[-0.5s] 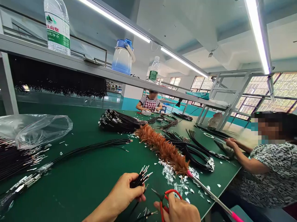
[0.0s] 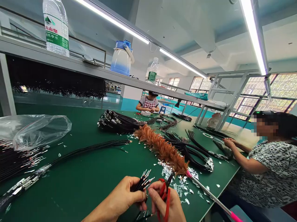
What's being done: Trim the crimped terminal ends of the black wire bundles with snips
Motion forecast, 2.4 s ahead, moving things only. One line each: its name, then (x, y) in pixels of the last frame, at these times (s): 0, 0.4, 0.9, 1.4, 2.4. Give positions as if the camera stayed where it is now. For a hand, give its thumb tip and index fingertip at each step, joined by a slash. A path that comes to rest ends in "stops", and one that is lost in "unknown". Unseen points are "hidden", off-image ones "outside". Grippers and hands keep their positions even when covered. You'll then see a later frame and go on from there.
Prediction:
black wire bundle: (140, 185) (141, 188) (143, 194) (142, 192) (143, 196)
red-handled snips: (165, 191) (162, 190) (162, 195) (168, 217) (166, 215)
left hand: (147, 197)/(149, 197) (146, 195)/(147, 201) (151, 201)/(152, 206) (150, 201)/(154, 205) (149, 209)/(154, 214)
right hand: (149, 187)/(148, 192) (149, 187)/(149, 198) (152, 195)/(151, 202) outside (171, 214)/(178, 221)

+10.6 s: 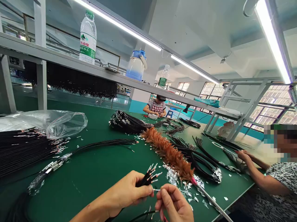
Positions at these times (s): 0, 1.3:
red-handled snips: (164, 218) (162, 198)
left hand: (154, 190)/(152, 196) (153, 184)/(146, 188)
right hand: (164, 187)/(162, 190) (176, 202)/(168, 195)

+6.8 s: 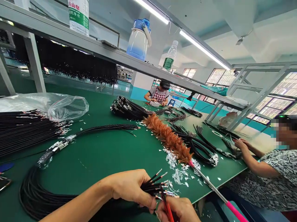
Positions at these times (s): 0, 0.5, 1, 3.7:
black wire bundle: (150, 187) (149, 167) (143, 156) (145, 160)
red-handled snips: hidden hidden (165, 169) (177, 178)
left hand: (157, 207)/(157, 212) (153, 173)/(148, 177) (152, 163)/(151, 166) (154, 166)/(153, 169)

